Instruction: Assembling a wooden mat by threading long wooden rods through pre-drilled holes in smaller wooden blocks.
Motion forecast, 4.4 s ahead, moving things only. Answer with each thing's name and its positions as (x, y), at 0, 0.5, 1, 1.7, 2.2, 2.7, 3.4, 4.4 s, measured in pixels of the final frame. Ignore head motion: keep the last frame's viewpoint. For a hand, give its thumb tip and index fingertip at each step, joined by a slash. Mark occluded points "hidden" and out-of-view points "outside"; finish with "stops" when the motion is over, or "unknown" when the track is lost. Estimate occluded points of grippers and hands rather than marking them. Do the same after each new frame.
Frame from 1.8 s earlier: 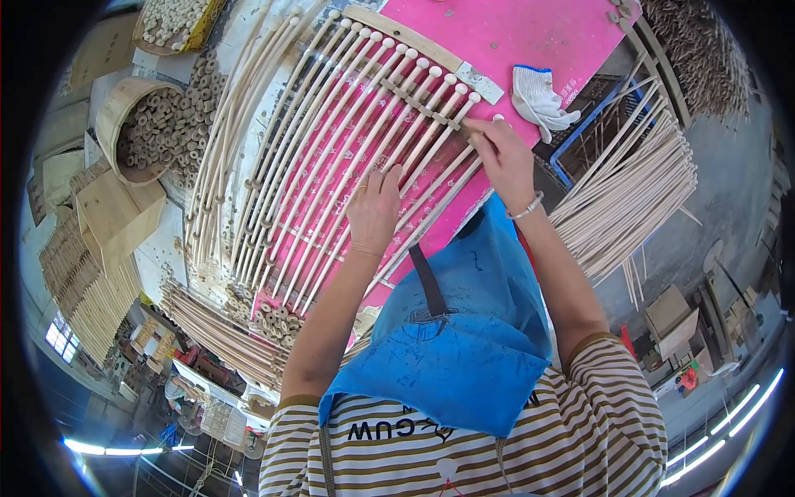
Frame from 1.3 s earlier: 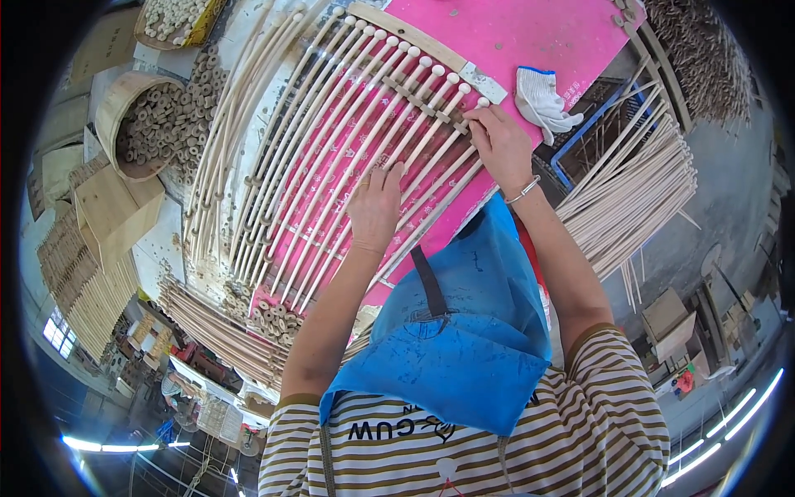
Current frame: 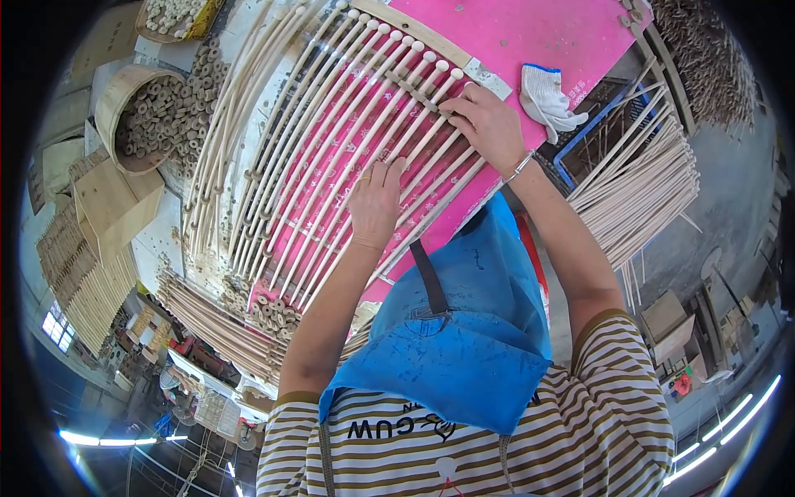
left hand: (392, 182)/(399, 160) (391, 183)/(399, 159) (409, 194)/(409, 169) (401, 190)/(408, 169) (399, 190)/(408, 169) (415, 201)/(421, 180) (412, 200)/(420, 180) (428, 213)/(434, 192)
right hand: (451, 118)/(446, 107) (451, 118)/(446, 110) (490, 120)/(490, 111) (524, 137)/(523, 129) (467, 132)/(463, 116) (508, 141)/(510, 130) (477, 142)/(472, 131) (495, 149)/(494, 144)

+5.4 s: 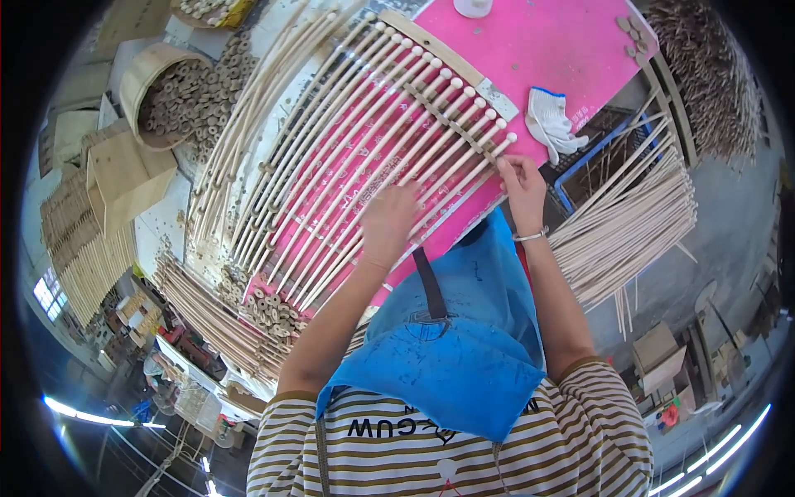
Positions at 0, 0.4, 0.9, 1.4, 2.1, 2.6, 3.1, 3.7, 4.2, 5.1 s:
ball-tipped wooden rod: hidden (329, 166) (321, 159) (341, 219) (344, 225) (356, 241) (358, 246) (364, 235) (359, 178) (358, 180)
left hand: (411, 206)/(413, 187) (332, 164)/(331, 153) (318, 184)/(319, 171) (294, 300)/(281, 283) (336, 257)/(315, 223) (342, 274)/(319, 231) (341, 282)/(343, 258) (352, 253)/(354, 233) (356, 184)/(360, 167) (358, 196)/(361, 173)
right hand: (501, 161)/(503, 161) (513, 179)/(510, 174) (439, 183)/(436, 167) (383, 146)/(374, 166) (336, 221)/(335, 229) (355, 245)/(349, 231) (411, 177)/(402, 168) (435, 159)/(430, 155) (466, 150)/(460, 143) (433, 109)/(432, 114)

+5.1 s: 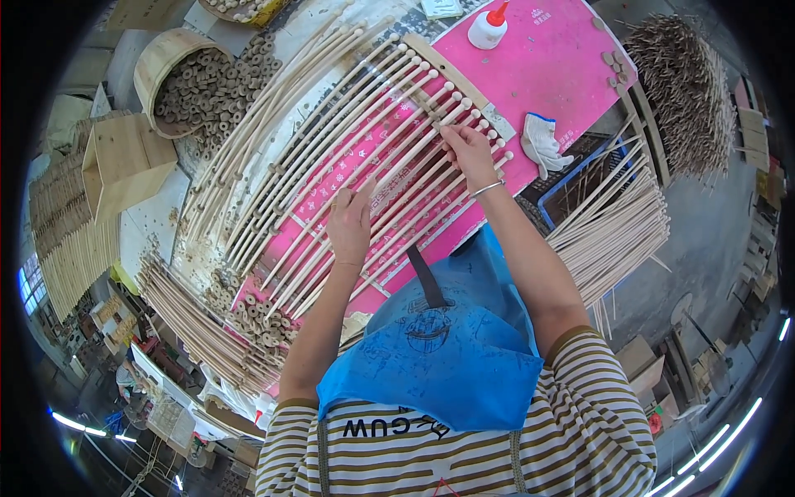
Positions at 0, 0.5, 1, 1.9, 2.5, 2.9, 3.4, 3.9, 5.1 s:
ball-tipped wooden rod: hidden hidden hidden hidden (324, 166) (340, 210) (339, 230) (363, 229) (361, 220)
left hand: (367, 203)/(372, 181) (371, 197)/(376, 177) (371, 196)/(376, 178) (370, 197)/(373, 179) (324, 174)/(326, 162) (321, 238)/(318, 214) (320, 266)/(310, 241) (358, 237)/(343, 196) (355, 228)/(361, 210)
right hand: (443, 128)/(439, 133) (456, 126)/(453, 130) (455, 134)/(454, 129) (444, 132)/(434, 117) (439, 155)/(435, 139) (377, 147)/(373, 166) (367, 178)/(362, 195) (366, 222)/(359, 214) (424, 148)/(421, 155)

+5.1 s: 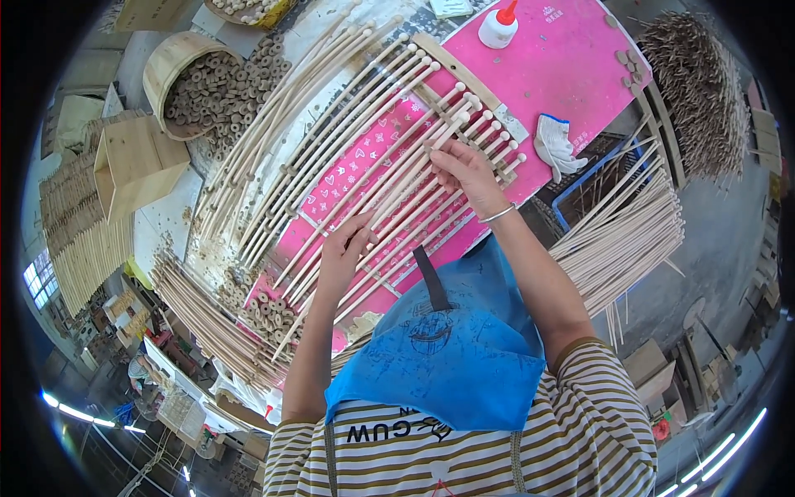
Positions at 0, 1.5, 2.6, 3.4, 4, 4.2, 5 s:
ball-tipped wooden rod: (371, 222) (356, 165) (357, 167) hidden hidden hidden hidden
ball-tipped wooden rod: hidden hidden hidden (331, 198) (309, 297) (316, 308) (351, 301)
left hand: (366, 230)/(372, 212) (364, 164)/(370, 149) (366, 167)/(370, 152) (360, 193)/(356, 174) (315, 330)/(302, 324) (323, 324)/(315, 321) (364, 318)/(354, 300)
right hand: (435, 151)/(431, 158) (429, 99)/(419, 92) (430, 101)/(425, 96) (402, 142)/(400, 151) (315, 152)/(326, 166) (293, 199)/(308, 208) (353, 283)/(347, 274)

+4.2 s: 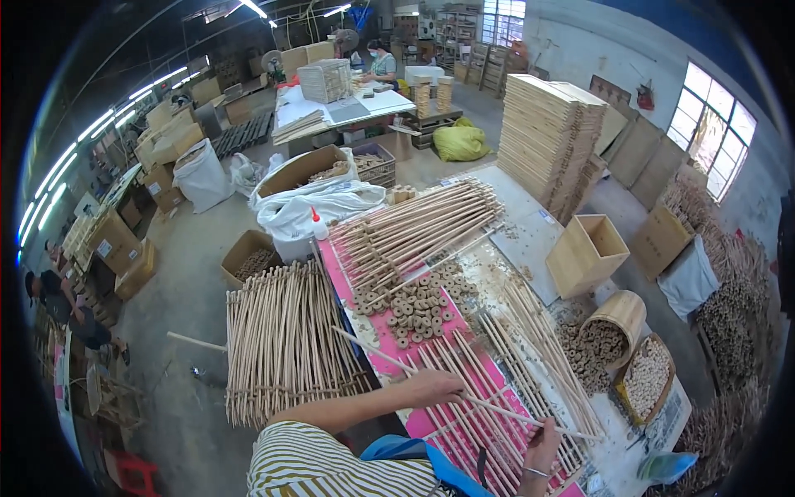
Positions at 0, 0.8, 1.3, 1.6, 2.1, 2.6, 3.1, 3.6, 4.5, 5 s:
ball-tipped wooden rod: (467, 398) (492, 441) (491, 459) (485, 463) (478, 465) (507, 431) (507, 428) (511, 432) (512, 434) (520, 434)
left hand: (460, 403)/(458, 393) (490, 454)/(498, 447) (493, 465)/(501, 462) (494, 468)/(499, 466) (491, 472)/(492, 469) (524, 450)/(530, 449) (522, 443)/(527, 445) (521, 445)/(526, 446) (527, 431)/(538, 429) (532, 419)/(538, 421)
right hand: (554, 418)/(541, 422) (520, 454)/(518, 448) (552, 490)/(552, 480) outside/(542, 488) outside outside outside/(517, 493) (542, 480)/(553, 472) (541, 480)/(549, 473) (539, 482)/(547, 478)

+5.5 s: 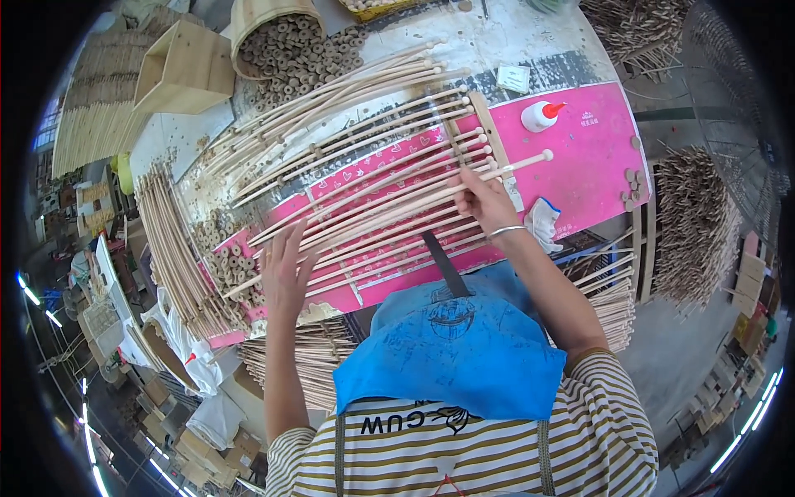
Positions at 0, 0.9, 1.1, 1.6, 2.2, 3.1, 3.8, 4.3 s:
ball-tipped wooden rod: (379, 220) (388, 238) (397, 241) (398, 250) (391, 247) (371, 173) stops
left hand: (313, 250)/(305, 224) (333, 278)/(330, 249) (420, 243)/(408, 194) (396, 257)/(393, 216) (387, 253)/(394, 231) (382, 172)/(392, 160) (390, 158)/(398, 147) (373, 151)/(385, 134)
right hand: (465, 169)/(450, 185) (492, 180)/(475, 193) (426, 204)/(411, 217) (447, 209)/(437, 204) (458, 194)/(444, 186) (471, 172)/(464, 178) (473, 170)/(466, 172) (464, 176)/(458, 177)

